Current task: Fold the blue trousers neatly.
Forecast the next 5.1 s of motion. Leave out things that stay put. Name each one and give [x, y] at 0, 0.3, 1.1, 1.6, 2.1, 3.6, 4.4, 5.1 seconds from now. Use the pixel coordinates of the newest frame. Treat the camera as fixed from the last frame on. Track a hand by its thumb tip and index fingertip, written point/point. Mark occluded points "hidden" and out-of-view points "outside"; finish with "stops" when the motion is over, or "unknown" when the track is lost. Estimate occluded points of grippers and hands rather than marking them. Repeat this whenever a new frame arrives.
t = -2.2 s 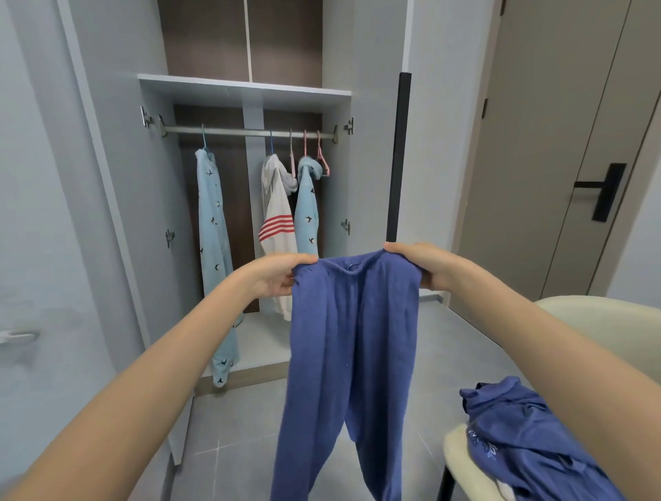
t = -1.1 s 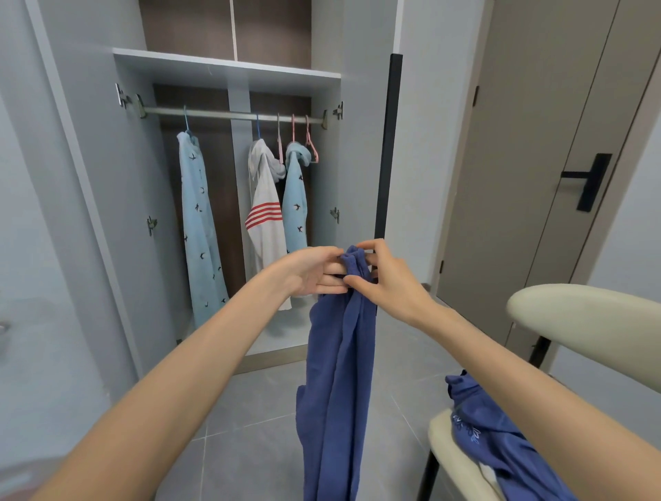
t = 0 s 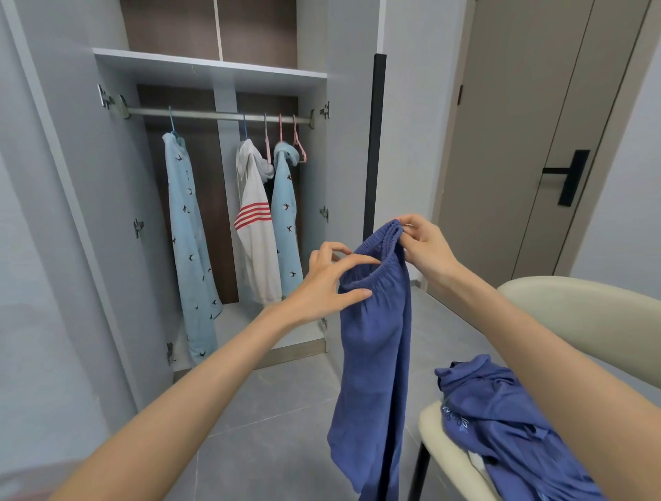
blue trousers: [372, 367] [377, 369] [380, 373] [366, 382] [338, 363] outside hidden outside
left hand: [371, 289]/[380, 260] [372, 288]/[382, 261] [375, 299]/[363, 291] [350, 276]/[334, 268] [326, 243]/[314, 240] unknown
right hand: [394, 232]/[387, 226] [399, 232]/[390, 226] [427, 247]/[412, 239] [420, 254]/[401, 250] [377, 246]/[366, 242] unknown

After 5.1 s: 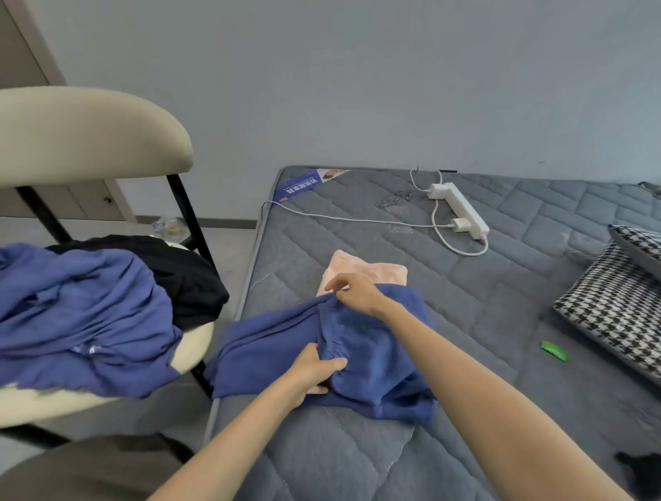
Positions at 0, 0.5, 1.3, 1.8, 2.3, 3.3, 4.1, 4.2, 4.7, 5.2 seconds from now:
blue trousers: [341, 349] [334, 350] [372, 362] [361, 363] [345, 357] [353, 357] [394, 359] [395, 360] [400, 363] [456, 368]
left hand: [347, 355]/[339, 350] [303, 341]/[299, 337] [374, 371]/[368, 346] [286, 364]/[275, 335] [255, 333]/[246, 303] [237, 298]/[237, 281] [355, 353]/[357, 320] [351, 369]/[355, 327] [359, 367]/[365, 325] [419, 345]/[427, 305]
right hand: [343, 296]/[326, 296] [415, 323]/[434, 336] [505, 356]/[507, 367] [386, 326]/[382, 318] [352, 319]/[352, 308] [327, 316]/[322, 299] [393, 354]/[397, 340] [383, 352]/[398, 335] [445, 356]/[440, 353] [620, 310]/[613, 304]

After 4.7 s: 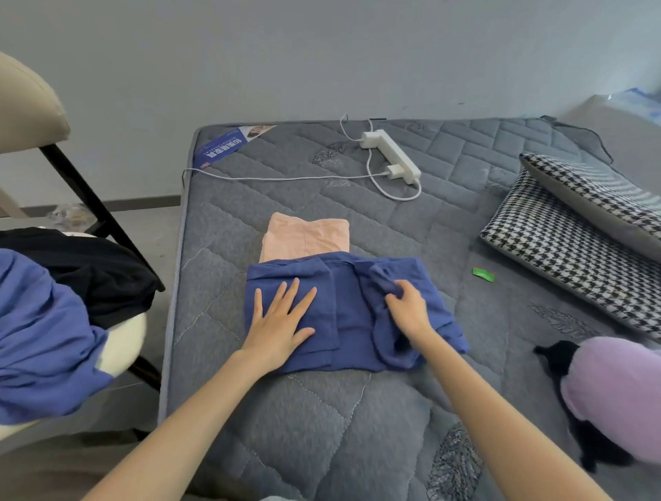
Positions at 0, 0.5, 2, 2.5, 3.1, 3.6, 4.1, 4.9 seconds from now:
blue trousers: [351, 313] [403, 306] [363, 311] [359, 311] [364, 312] [363, 313] [367, 312] [356, 312]
left hand: [312, 325]/[312, 283] [367, 292]/[370, 252] [294, 370]/[286, 303] [285, 371]/[296, 348] [326, 340]/[335, 316] [281, 323]/[276, 314] [278, 310]/[274, 307] [274, 323]/[272, 333]
right hand: [392, 297]/[388, 296] [534, 227]/[528, 223] [318, 280]/[331, 298] [314, 276]/[319, 290] [348, 265]/[352, 282] [339, 279]/[341, 260] [331, 287]/[344, 265] [269, 255]/[265, 266]

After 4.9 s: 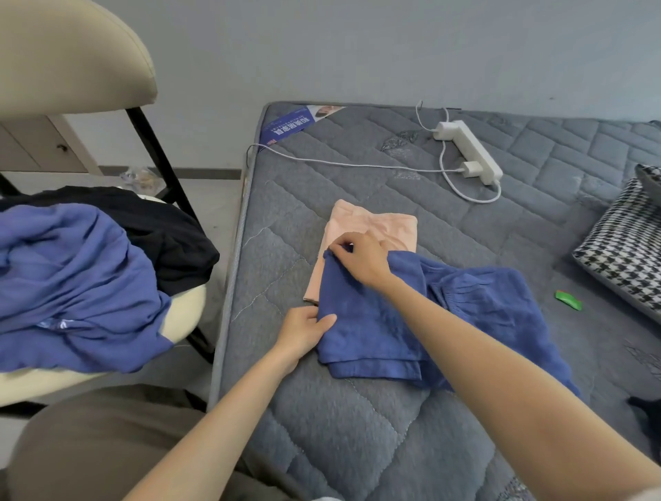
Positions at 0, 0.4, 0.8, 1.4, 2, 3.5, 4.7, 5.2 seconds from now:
blue trousers: [423, 320] [421, 317] [426, 320] [436, 317] [503, 333] [500, 336] [486, 333] [492, 334]
left hand: [333, 317]/[331, 327] [336, 312]/[335, 322] [339, 289]/[343, 308] [377, 263]/[373, 255] [557, 298]/[546, 272] [465, 386]/[465, 377] [476, 384]/[469, 311] [462, 378]/[462, 334]
right hand: [335, 245]/[329, 256] [328, 236]/[347, 252] [368, 232]/[356, 228] [508, 322]/[509, 304] [583, 327]/[558, 319] [562, 346]/[565, 356] [502, 290]/[511, 264] [538, 349]/[542, 327]

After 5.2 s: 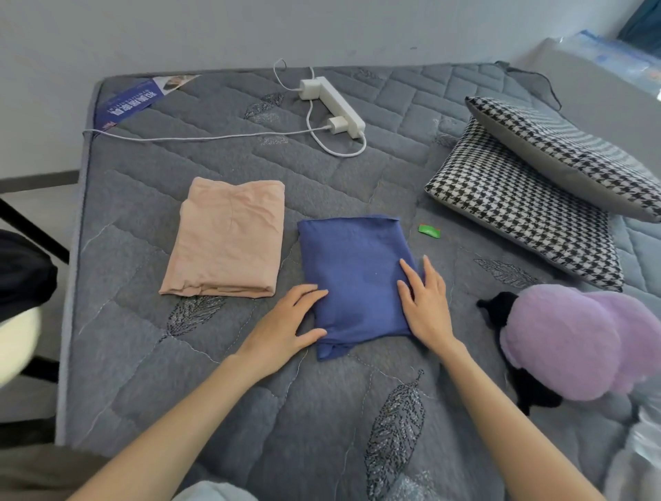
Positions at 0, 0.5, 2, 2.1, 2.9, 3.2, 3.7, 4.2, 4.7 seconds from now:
blue trousers: [357, 279] [359, 278] [361, 285] [361, 284] [238, 214] [232, 233] [228, 235] [224, 230] [224, 230]
left hand: [328, 328]/[326, 287] [326, 332]/[317, 331] [332, 270]/[316, 265] [327, 270]/[318, 262] [186, 186]/[165, 166] [181, 238]/[153, 225] [170, 242]/[152, 219] [210, 248]/[204, 223] [180, 247]/[175, 214]
right hand: [400, 282]/[404, 261] [408, 285]/[418, 282] [388, 252]/[396, 259] [388, 252]/[390, 257] [283, 184]/[291, 169] [276, 229]/[290, 239] [272, 241]/[283, 220] [240, 229]/[244, 204] [235, 215]/[240, 201]

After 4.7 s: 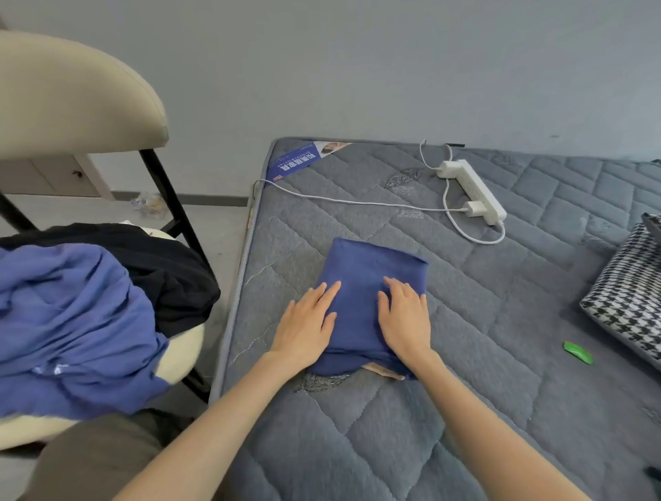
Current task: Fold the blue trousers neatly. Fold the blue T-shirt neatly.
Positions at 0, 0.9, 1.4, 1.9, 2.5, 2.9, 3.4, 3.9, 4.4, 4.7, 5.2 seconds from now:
blue T-shirt with leaf print: [67, 331] [67, 331] [71, 333] outside outside hidden outside outside outside outside outside
left hand: [334, 310]/[335, 278] outside outside unknown
right hand: [384, 291]/[387, 276] outside outside unknown

